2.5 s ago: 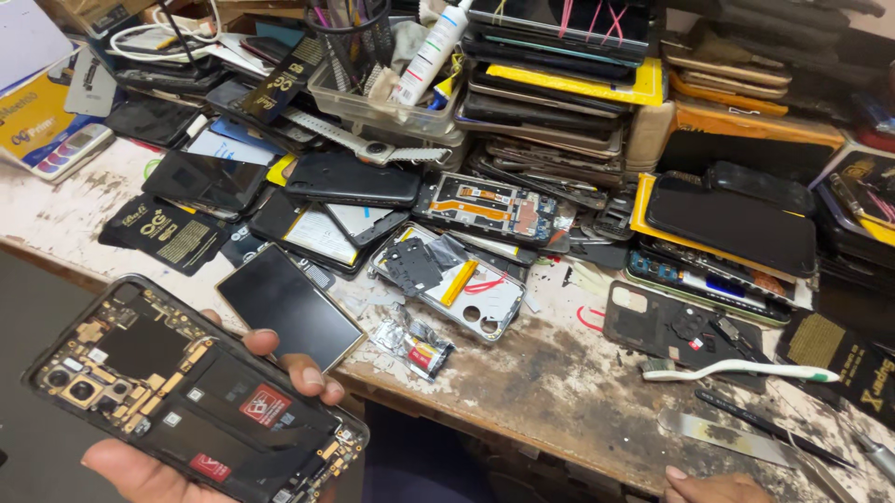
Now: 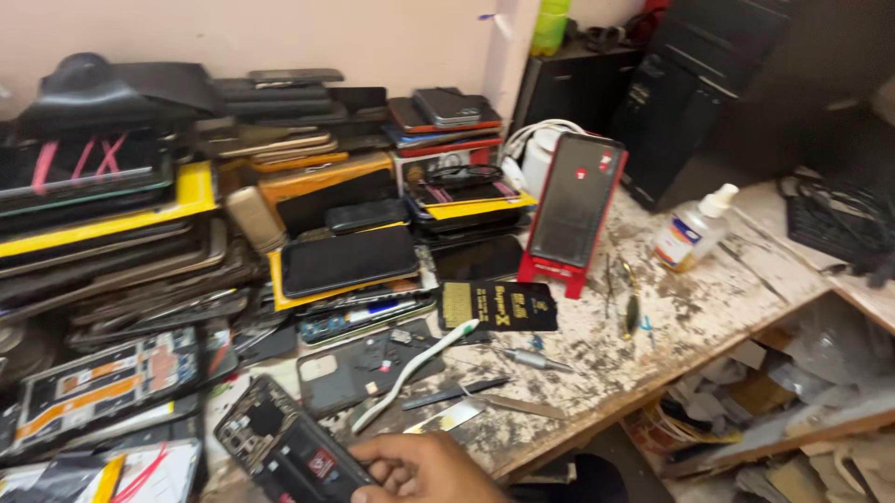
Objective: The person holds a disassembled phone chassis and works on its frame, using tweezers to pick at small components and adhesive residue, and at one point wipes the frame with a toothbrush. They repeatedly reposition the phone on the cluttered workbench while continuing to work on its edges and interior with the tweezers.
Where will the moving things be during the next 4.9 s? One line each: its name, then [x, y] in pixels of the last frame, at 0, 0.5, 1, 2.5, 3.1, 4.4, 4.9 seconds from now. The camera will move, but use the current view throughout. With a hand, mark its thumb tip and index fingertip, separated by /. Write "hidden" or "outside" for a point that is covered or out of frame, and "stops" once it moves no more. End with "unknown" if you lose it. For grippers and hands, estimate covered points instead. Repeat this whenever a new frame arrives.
disassembled black phone chassis: [291, 450] [278, 438] hidden [296, 475] [296, 475] [284, 475] [291, 467]
gold-edged smartphone with dark screen: hidden hidden [314, 340] [590, 209] [586, 213] [515, 224] [515, 224]
black phone case: [573, 200] [573, 200] [573, 200] [353, 163] [348, 243] [336, 251] [336, 251]
right hand: [363, 495]/[348, 462] [363, 469]/[345, 443] [444, 384]/[428, 363] [593, 159]/[613, 110] [590, 170]/[623, 121] outside/[303, 450] outside/[312, 405]

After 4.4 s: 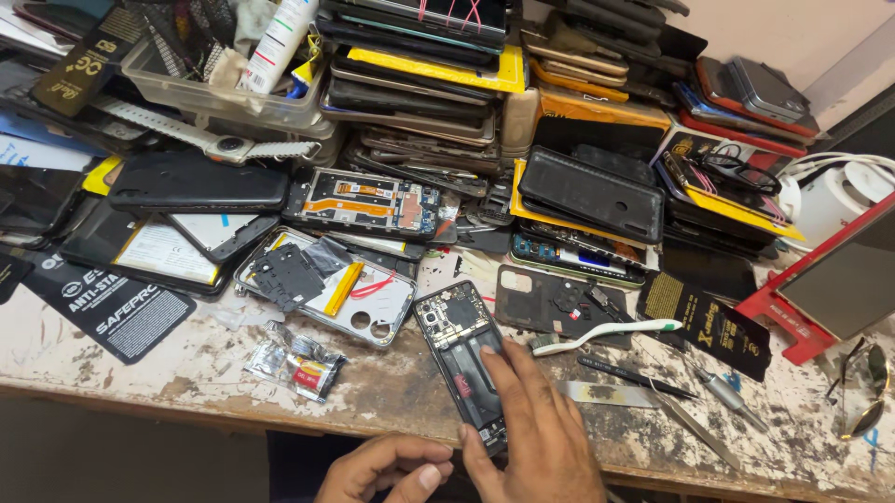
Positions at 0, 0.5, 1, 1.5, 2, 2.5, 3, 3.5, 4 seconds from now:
disassembled black phone chassis: [468, 363] [477, 361] [509, 346] [472, 371] [465, 352] [458, 353] [454, 350] stops
curved silver tweezers: [695, 428] [695, 428] [695, 428] [695, 428] [704, 435] [688, 423] [730, 383] [555, 447] [550, 456]
left hand: [430, 474]/[440, 448] [436, 473]/[436, 416] [434, 419]/[429, 356] [404, 334]/[476, 300] [403, 305]/[494, 297] [394, 305]/[484, 298] [387, 309]/[475, 294] [380, 316]/[464, 292] [394, 320]/[469, 301]
right hand: [468, 436]/[494, 354] [470, 417]/[514, 321] [543, 388]/[585, 327] [511, 466]/[515, 440] [689, 431]/[701, 412] [670, 419]/[674, 409] [717, 400]/[721, 381] [550, 458]/[560, 438] [538, 470]/[548, 429]

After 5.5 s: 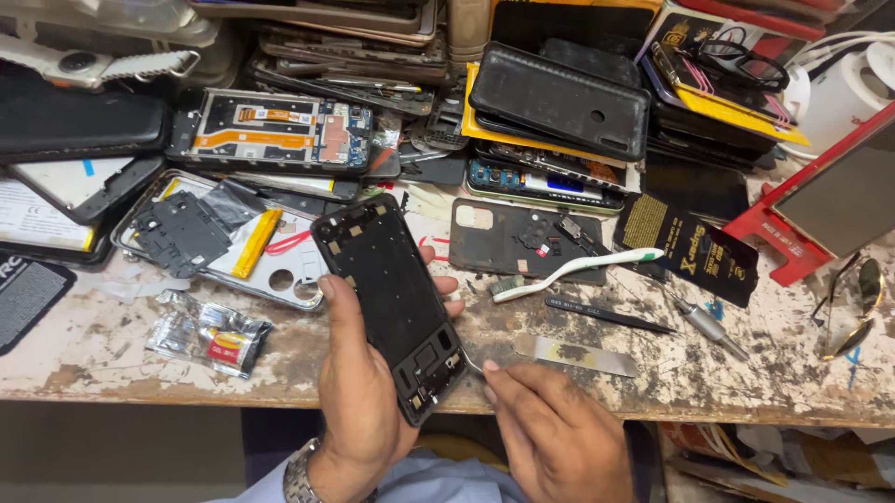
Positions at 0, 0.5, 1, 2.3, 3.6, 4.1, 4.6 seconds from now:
disassembled black phone chassis: [390, 307] [392, 313] [394, 315] [389, 318] [447, 443] [446, 458] [448, 457]
curved silver tweezers: [482, 373] [484, 396] [485, 399] [449, 444] [488, 361] [449, 385] [446, 382]
left hand: [320, 285]/[414, 249] [326, 313]/[412, 252] [326, 315]/[413, 251] [320, 332]/[406, 254] [388, 389]/[479, 383] [394, 403]/[475, 399] [397, 405]/[476, 404]
right hand: [497, 408]/[494, 375] [503, 422]/[498, 395] [502, 422]/[499, 397] [485, 463]/[474, 431] [510, 374]/[509, 352] [484, 399]/[477, 375] [480, 400]/[473, 372]

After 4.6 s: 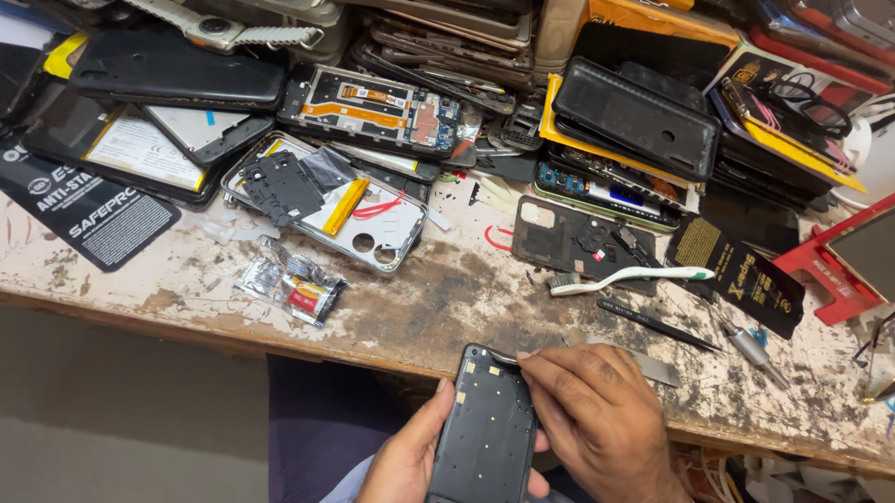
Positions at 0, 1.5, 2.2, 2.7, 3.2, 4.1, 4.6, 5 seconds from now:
curved silver tweezers: [508, 359] [493, 357] [501, 347] [494, 356] [487, 366] [491, 362] [487, 369] [485, 375]
right hand: [528, 386]/[528, 358] [513, 385]/[507, 356] [518, 374]/[518, 346] [514, 380]/[514, 353] [507, 391]/[504, 362] [510, 389]/[509, 358] [507, 400]/[504, 368] [506, 404]/[502, 372]

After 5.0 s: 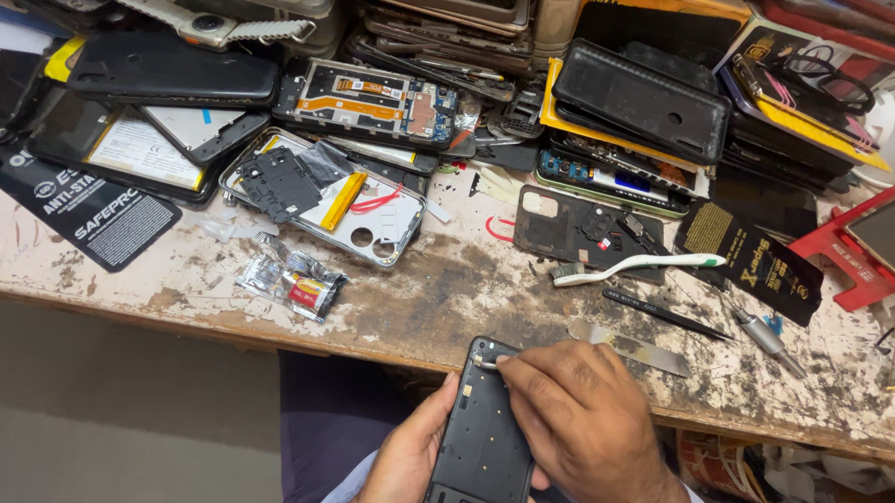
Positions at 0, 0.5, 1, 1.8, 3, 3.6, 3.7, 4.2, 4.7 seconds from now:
disassembled black phone chassis: [484, 433] [481, 435] [483, 438] [487, 448] [495, 273] [499, 279] [499, 278] [493, 281] [498, 287]
curved silver tweezers: [489, 366] [481, 391] [472, 421] [454, 500] [472, 368] [481, 390] [484, 390] [529, 393] [557, 384]
left hand: [448, 378]/[515, 390] [447, 381]/[496, 376] [447, 381]/[496, 385] [454, 373]/[534, 391] [446, 210]/[533, 213] [446, 214]/[534, 214] [445, 213]/[533, 215] [431, 222]/[531, 216] [438, 236]/[524, 223]
right hand: [511, 394]/[507, 363] [509, 421]/[500, 390] [506, 453]/[492, 423] outside/[473, 499] [500, 393]/[490, 368] [512, 415]/[499, 389] [517, 420]/[505, 389] [562, 421]/[553, 390] [581, 408]/[578, 385]

